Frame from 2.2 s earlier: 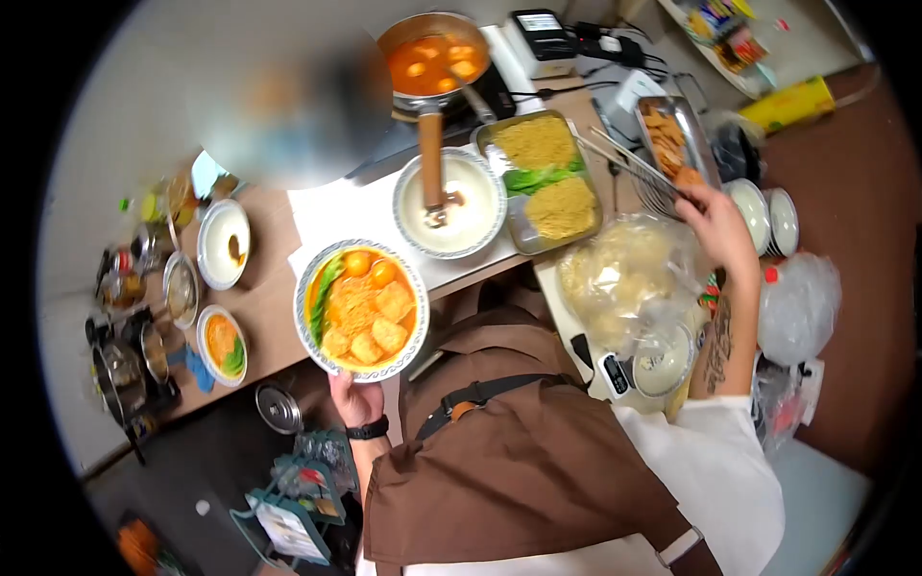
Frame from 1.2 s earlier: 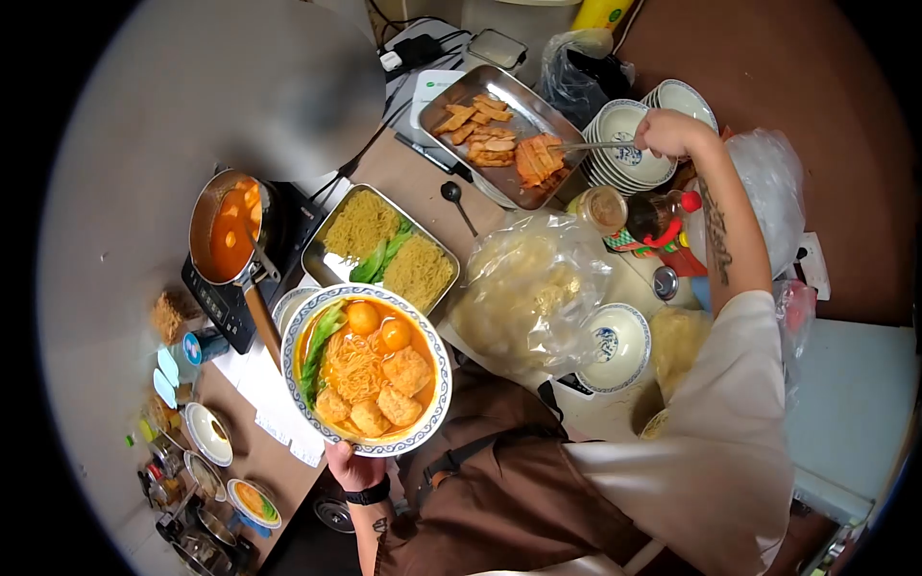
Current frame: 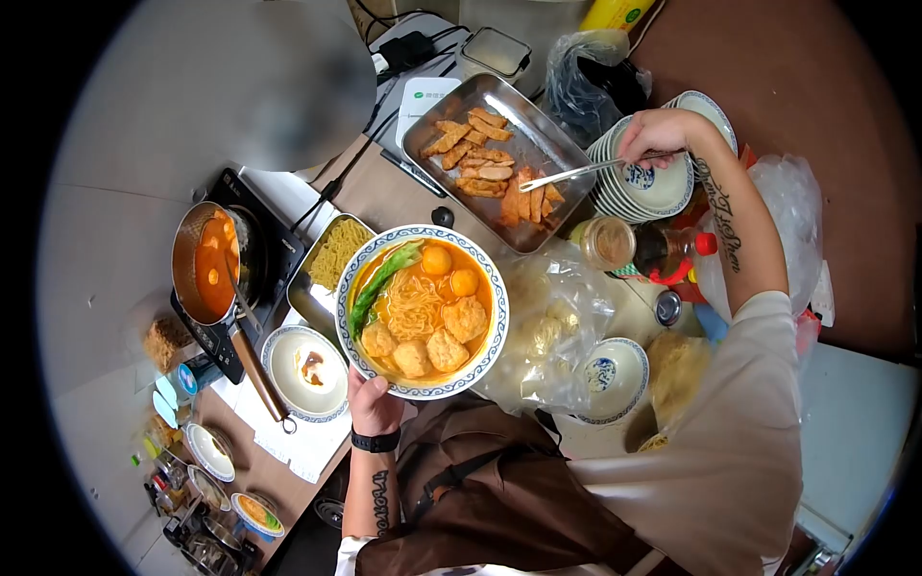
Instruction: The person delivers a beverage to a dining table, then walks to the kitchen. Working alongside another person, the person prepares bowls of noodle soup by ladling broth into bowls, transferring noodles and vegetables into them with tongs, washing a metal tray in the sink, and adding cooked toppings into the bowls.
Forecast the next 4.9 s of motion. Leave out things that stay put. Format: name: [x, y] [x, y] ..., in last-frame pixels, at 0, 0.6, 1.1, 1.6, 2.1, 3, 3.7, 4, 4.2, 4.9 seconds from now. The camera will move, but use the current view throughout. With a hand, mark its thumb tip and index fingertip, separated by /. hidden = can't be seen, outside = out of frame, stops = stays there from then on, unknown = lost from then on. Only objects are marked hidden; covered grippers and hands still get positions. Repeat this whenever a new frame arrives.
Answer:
blue-rimmed bowl of noodle soup: [422, 311] [412, 304] [418, 284] [428, 290] [425, 291] [427, 289] [424, 283] [427, 282] [428, 282] [416, 287]
metal tongs: [576, 171] [554, 198] [560, 186] [479, 233] [496, 260] [522, 282] [496, 283] [491, 269] [473, 279] [584, 205]
bunch of cooked meat slices: [534, 197] [522, 213] [525, 202] [430, 283] [413, 289] [408, 295] [408, 274] stops
left hand: [382, 378]/[375, 331] [375, 370]/[368, 327] [382, 345]/[375, 303] [393, 355]/[382, 302] [396, 355]/[380, 299] [398, 353]/[378, 297] [398, 348]/[379, 293] [401, 348]/[378, 292] [399, 344]/[382, 294] [382, 354]/[372, 308]
right hand: [631, 161]/[629, 168] [602, 195]/[600, 196] [623, 183]/[617, 188] [543, 206]/[533, 189] [592, 242]/[577, 224] [618, 275]/[608, 260] [587, 289]/[577, 272] [586, 290]/[583, 268] [555, 284]/[554, 269] [645, 220]/[644, 207]

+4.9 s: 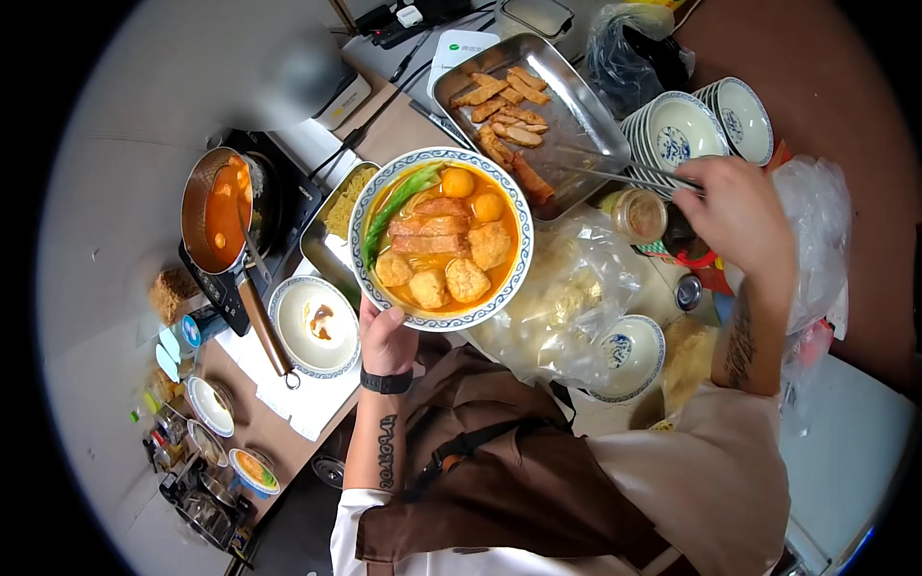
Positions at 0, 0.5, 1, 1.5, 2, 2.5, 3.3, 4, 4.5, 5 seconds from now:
blue-rimmed bowl of noodle soup: [441, 239] [431, 243] [420, 259] [386, 308] [313, 449] [281, 420] [285, 394] stops
metal tongs: [627, 170] [597, 202] [478, 286] [414, 357] [345, 377] [280, 417] [267, 420] [249, 440] [252, 447] [246, 442]
bunch of cooked meat slices: [431, 228] [421, 231] [411, 246] [375, 293] [304, 439] [276, 415] [279, 389] stops
cooked meat slice: [532, 181] [514, 190] [378, 298] [336, 359] [320, 451] [286, 425] [285, 402] stops
left hand: [398, 309]/[390, 260] [392, 314]/[381, 264] [384, 335]/[368, 279] [358, 387]/[341, 329] [322, 505]/[300, 462] [295, 462]/[280, 438] [279, 468]/[280, 454] [262, 496]/[260, 480] [236, 482]/[236, 463] [270, 479]/[263, 475]
right hand: [688, 193]/[688, 181] [695, 231]/[687, 214] [570, 287]/[580, 281] [522, 358]/[499, 335] [423, 435]/[368, 407] [315, 481]/[292, 453] [290, 467]/[280, 445] [262, 476]/[257, 457] [265, 486]/[260, 468] [260, 479]/[254, 461]

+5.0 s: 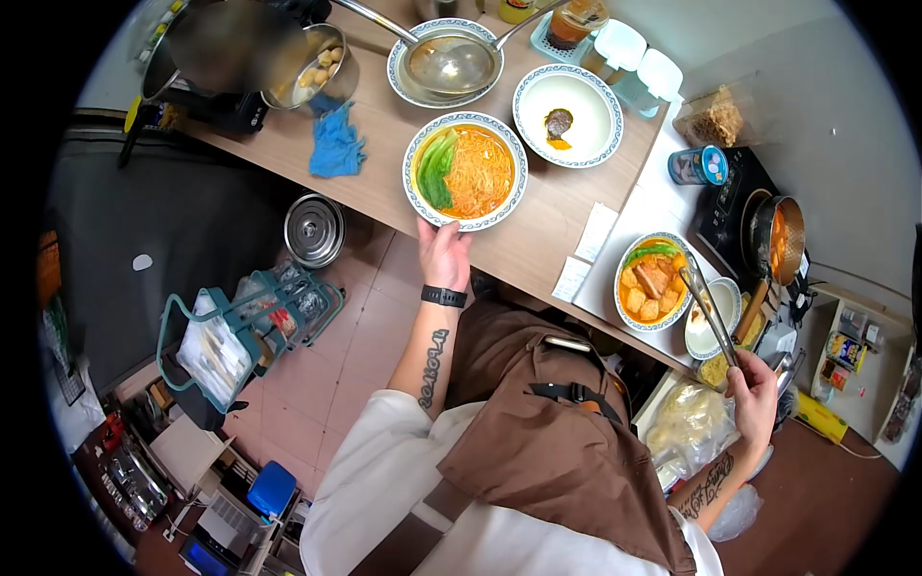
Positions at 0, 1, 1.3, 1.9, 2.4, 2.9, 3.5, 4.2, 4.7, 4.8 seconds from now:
blue-rimmed bowl of noodle soup: [465, 171] [666, 221] [726, 236] [744, 242] [744, 237] [747, 237] [749, 235] stops
metal tongs: [710, 310] [808, 260] [810, 267] [810, 277] [824, 278] [823, 282] [828, 284] [833, 279] [809, 299] [811, 299]
fried tofu puff: hidden [799, 235] [806, 241] [802, 245] [754, 222] [758, 223] [759, 217] stops
fried tofu puff: hidden [792, 252] [792, 252] [792, 252] [792, 252] [807, 251] [741, 237] [741, 235] stops
fried tofu puff: hidden hidden hidden hidden hidden hidden hidden [822, 249] [794, 270] [769, 259]
left hand: [456, 223]/[432, 194] [661, 281]/[647, 236] [727, 278]/[715, 234] [743, 272]/[736, 234] [743, 269]/[735, 231] [747, 269]/[737, 227] [751, 266]/[740, 225] stops
right hand: [731, 371]/[733, 353] [817, 291]/[816, 290] [820, 294]/[816, 292] [817, 303]/[820, 298] [834, 308]/[833, 304] [836, 310]/[835, 307] [837, 314]/[837, 310] [844, 312]/[844, 307] [824, 326]/[826, 319] [822, 319]/[824, 313]

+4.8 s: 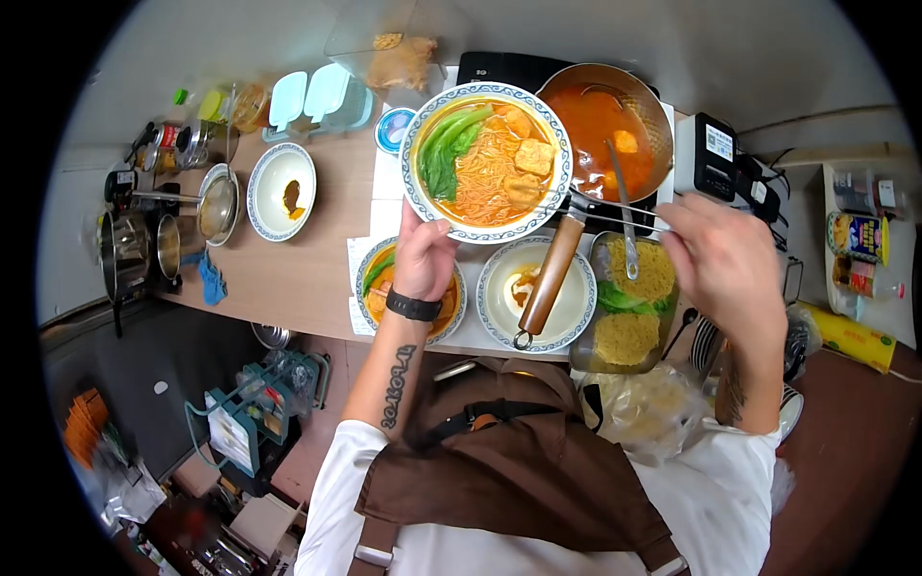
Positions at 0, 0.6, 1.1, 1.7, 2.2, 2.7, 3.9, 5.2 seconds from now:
blue-rimmed bowl of noodle soup: [486, 163] [485, 165] [484, 161] [474, 166] [475, 169] [473, 174] [472, 178] [589, 367]
metal tongs: [612, 213] [673, 156] [584, 202] [662, 166] [600, 187] [685, 170] [585, 165] [762, 412]
fried tofu puff: [516, 122] [514, 126] [514, 122] [501, 125] [507, 127] [505, 133] [501, 131] [618, 302]
fried tofu puff: [534, 157] [529, 160] [533, 156] [520, 158] [531, 157] [525, 167] [528, 170] [595, 331]
fried tofu puff: [523, 189] [524, 192] [525, 186] [510, 190] [514, 194] [511, 200] [512, 204] [594, 405]
fried tofu puff: [624, 141] [626, 135] [501, 192] [489, 208] [491, 209] [489, 217] [489, 221] [548, 392]
round yellow fish ball: [552, 136] [552, 136] [552, 136] [552, 136] [504, 171] [449, 220] [452, 224] [485, 327]
round yellow fish ball: [611, 179] [611, 179] [611, 179] [611, 179] [611, 179] [611, 179] [493, 153] [505, 375]
left hand: [444, 222]/[431, 173] [439, 224]/[429, 175] [442, 222]/[427, 171] [431, 228]/[417, 178] [432, 230]/[418, 179] [431, 236]/[417, 185] [429, 241]/[417, 188] [497, 423]/[524, 356]
right hand: [675, 238]/[675, 222] [724, 182]/[726, 184] [665, 230]/[661, 207] [698, 183]/[697, 165] [677, 219]/[674, 198] [743, 196]/[743, 182] [676, 192]/[671, 178] [756, 447]/[761, 441]

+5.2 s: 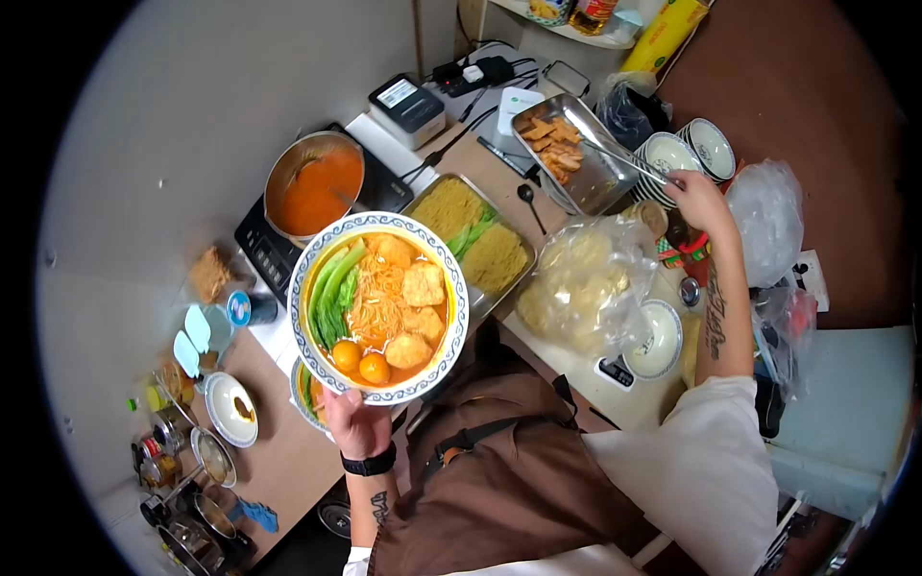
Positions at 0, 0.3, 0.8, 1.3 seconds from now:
blue-rimmed bowl of noodle soup: [377, 307] [456, 251] [517, 196] [535, 178]
metal tongs: [634, 164] [598, 136] [598, 137] [639, 132]
fried tofu puff: [395, 253] [473, 204] [534, 163] [555, 151]
fried tofu puff: [424, 284] [500, 239] [555, 193] [570, 176]
fried tofu puff: [422, 323] [499, 272] [552, 218] [566, 197]
fried tofu puff: [408, 350] [483, 297] [539, 233] [552, 210]
round yellow fish ball: [346, 356] [408, 310] [466, 246] [497, 213]
round yellow fish ball: [375, 369] [431, 330] [482, 272] [507, 239]
bunch of cooked meat slices: [565, 131] [565, 131] [561, 134] [577, 117]
left hand: [348, 393]/[338, 342] [433, 327]/[412, 282] [500, 244]/[475, 216] [514, 218]/[494, 193]
right hand: [668, 186]/[671, 178] [629, 150]/[631, 150] [629, 150]/[626, 150] [672, 143]/[667, 137]

